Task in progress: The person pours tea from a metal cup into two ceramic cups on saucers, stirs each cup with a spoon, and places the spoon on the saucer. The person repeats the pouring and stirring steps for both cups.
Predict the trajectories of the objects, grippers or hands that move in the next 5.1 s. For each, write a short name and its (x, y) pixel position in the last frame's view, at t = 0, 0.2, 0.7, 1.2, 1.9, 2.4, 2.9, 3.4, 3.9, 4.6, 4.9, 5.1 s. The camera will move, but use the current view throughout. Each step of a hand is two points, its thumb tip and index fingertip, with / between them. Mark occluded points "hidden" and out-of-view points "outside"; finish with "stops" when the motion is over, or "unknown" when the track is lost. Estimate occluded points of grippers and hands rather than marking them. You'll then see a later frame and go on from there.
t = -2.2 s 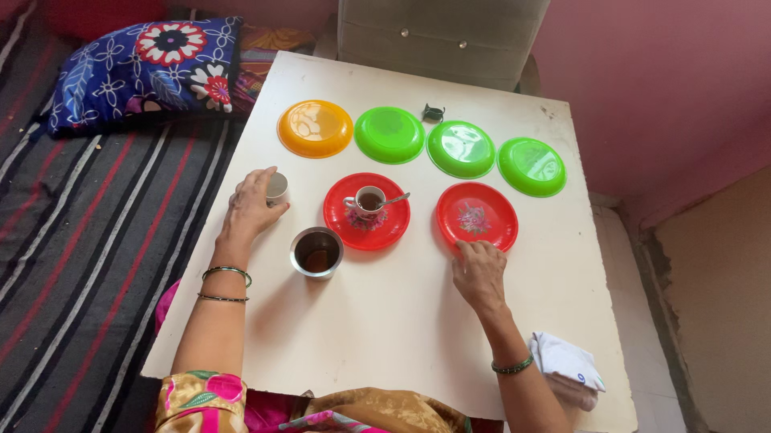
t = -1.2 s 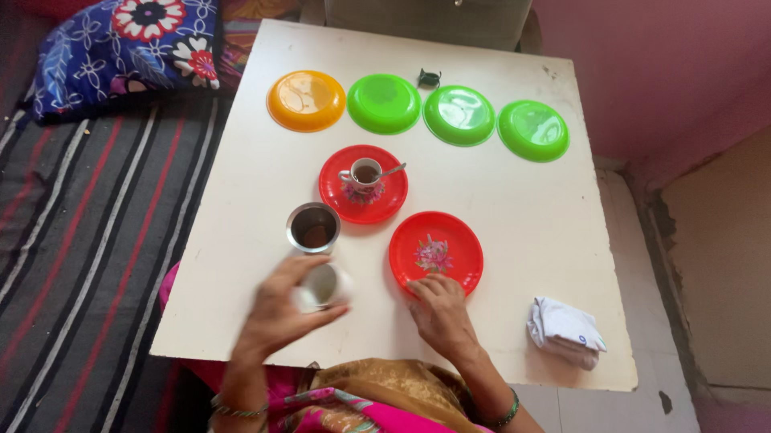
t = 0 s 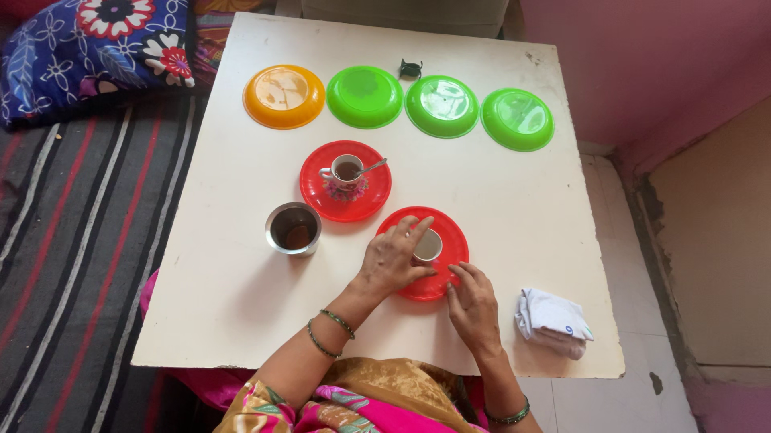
steel tumbler: (294, 230) (294, 230) (294, 230) (296, 233) (293, 231) (318, 234) (373, 234) (404, 225) (405, 223) stops
metal spoon: (370, 168) (370, 168) (370, 168) (361, 165) (392, 171) (445, 229) (434, 252) stops
left hand: (433, 274)/(429, 217) (418, 283)/(408, 229) (314, 276)/(302, 269) (323, 255)/(273, 220) (326, 246)/(293, 220) (337, 246)/(312, 214) (380, 247)/(366, 208) (395, 238)/(397, 197) (390, 232)/(400, 194) stops
right hand: (448, 285)/(451, 266) (458, 274)/(460, 257) (417, 199)/(418, 183) (366, 161)/(368, 155) (422, 170)/(416, 166) (465, 225)/(466, 216) (441, 258)/(440, 250) (441, 258)/(440, 252) (440, 260)/(439, 253) (438, 257)/(436, 250) (440, 262)/(440, 255) (434, 262)/(432, 253)

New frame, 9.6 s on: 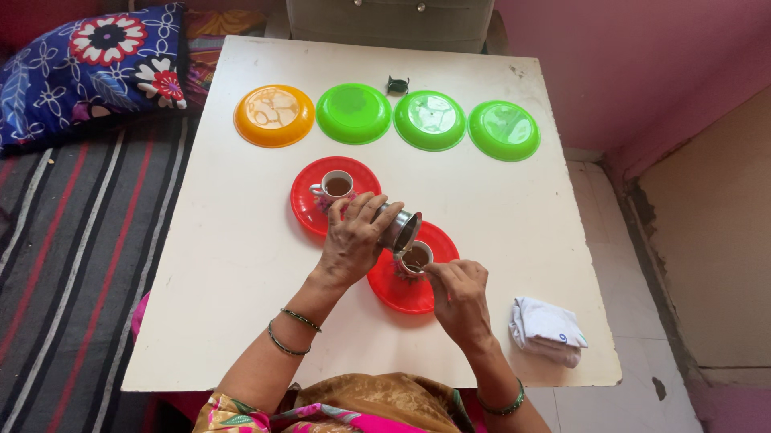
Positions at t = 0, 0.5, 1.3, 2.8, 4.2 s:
steel tumbler: (399, 229) (398, 228) (398, 228) (397, 229) (313, 177)
metal spoon: (418, 267) (423, 261) (418, 264) (425, 261) (438, 262)
left hand: (380, 234)/(398, 203) (378, 235)/(399, 204) (379, 235)/(399, 204) (378, 237)/(399, 203) (303, 189)/(305, 151)
right hand: (430, 276)/(428, 267) (434, 270)/(432, 263) (429, 273)/(427, 266) (436, 270)/(434, 262) (469, 261)/(463, 258)

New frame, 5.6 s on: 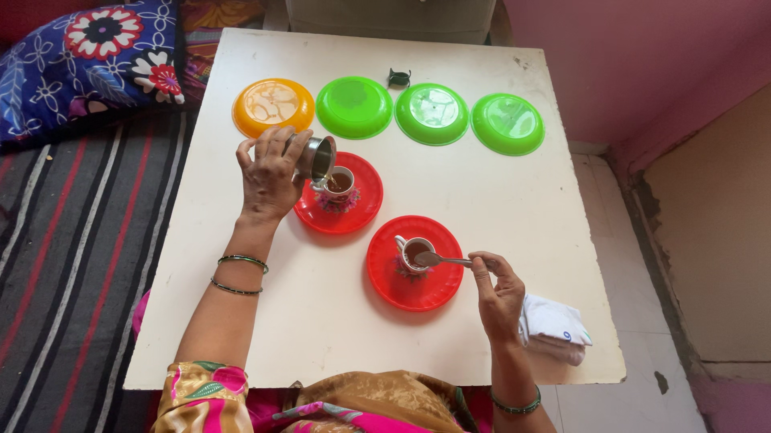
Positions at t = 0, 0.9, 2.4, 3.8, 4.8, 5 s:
steel tumbler: (308, 158) (308, 156) (310, 156) (216, 196) (208, 201) (208, 201)
metal spoon: (446, 260) (444, 260) (443, 259) (444, 255) (423, 252) (425, 250)
left hand: (304, 170)/(307, 132) (302, 165)/(309, 132) (298, 164)/(313, 131) (254, 207)/(213, 186) (331, 310)/(311, 280) (353, 334)/(345, 303)
right hand: (477, 261)/(472, 256) (476, 261)/(470, 257) (477, 262)/(471, 257) (477, 259)/(471, 254) (432, 258)/(429, 250) (434, 254)/(432, 248)

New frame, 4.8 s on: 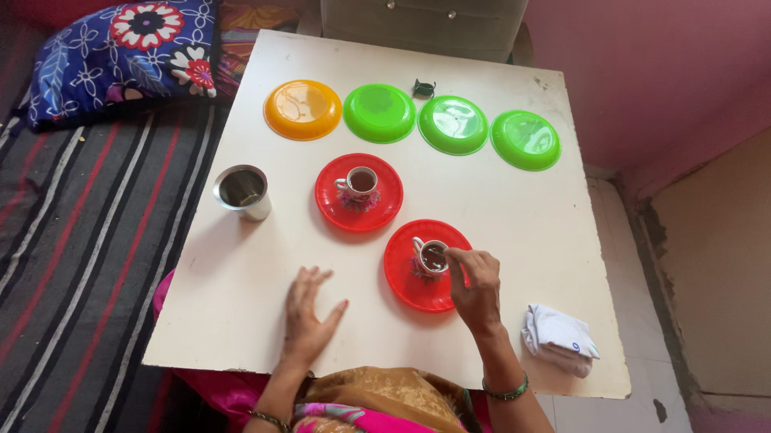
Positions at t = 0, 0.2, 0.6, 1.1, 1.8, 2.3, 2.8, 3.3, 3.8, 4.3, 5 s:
red plastic plate: (429, 266) (429, 266) (429, 266) (429, 266) (429, 266) (438, 243) (446, 204) (445, 197) stops
steel tumbler: (245, 192) (245, 192) (245, 192) (245, 192) (245, 192) (245, 192) (245, 192) (245, 192) (245, 192) (248, 183) (345, 216)
metal spoon: (441, 253) (443, 251) (433, 254) (435, 263) (440, 263) (450, 243) (455, 192) (459, 191) (473, 191) stops
left hand: (346, 304)/(329, 273) (366, 328)/(360, 297) (380, 334)/(374, 303) (380, 333)/(375, 301) (400, 318)/(405, 296) (414, 279)/(422, 274) (439, 243)/(442, 240) (421, 245)/(426, 230) (291, 213)/(277, 205) (284, 195)/(233, 177) (363, 238)/(341, 197)
right hand: (450, 258)/(447, 251) (451, 255)/(450, 250) (441, 262)/(441, 256) (443, 270)/(442, 263) (451, 272)/(450, 264) (460, 249)/(459, 242) (464, 194)/(465, 187) (470, 186)/(471, 179) (391, 194)/(403, 162) (354, 192)/(364, 164) (369, 192)/(355, 150)

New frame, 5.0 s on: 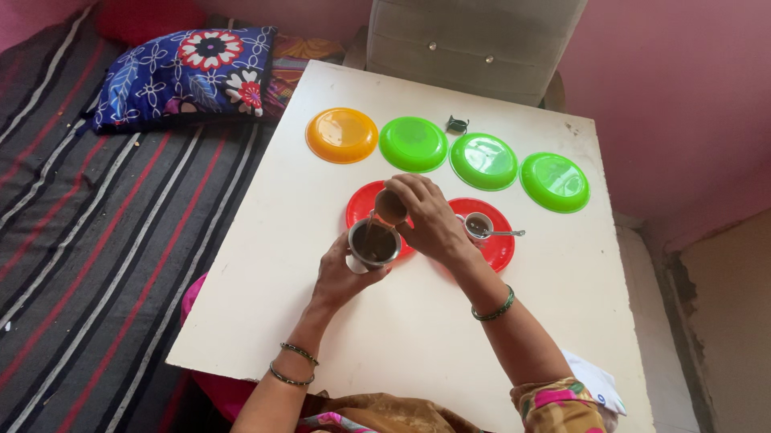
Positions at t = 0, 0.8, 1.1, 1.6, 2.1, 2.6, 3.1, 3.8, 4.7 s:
steel tumbler: (372, 245) (361, 250) (360, 269) (402, 287) (433, 279) stops
metal spoon: (504, 233) (504, 233) (504, 233) (504, 233) (487, 226) (451, 271) (438, 284) hidden hidden
left hand: (387, 268)/(368, 226) (380, 272)/(360, 234) (378, 290)/(356, 247) (416, 310)/(400, 266) (445, 305)/(430, 253) stops
right hand: (397, 223)/(388, 182) (386, 218)/(393, 180) (384, 222)/(397, 193) (489, 224)/(514, 208) (488, 227)/(487, 220) (463, 273)/(463, 263) (434, 287)/(435, 283) (432, 275)/(433, 268) (434, 274)/(436, 267)

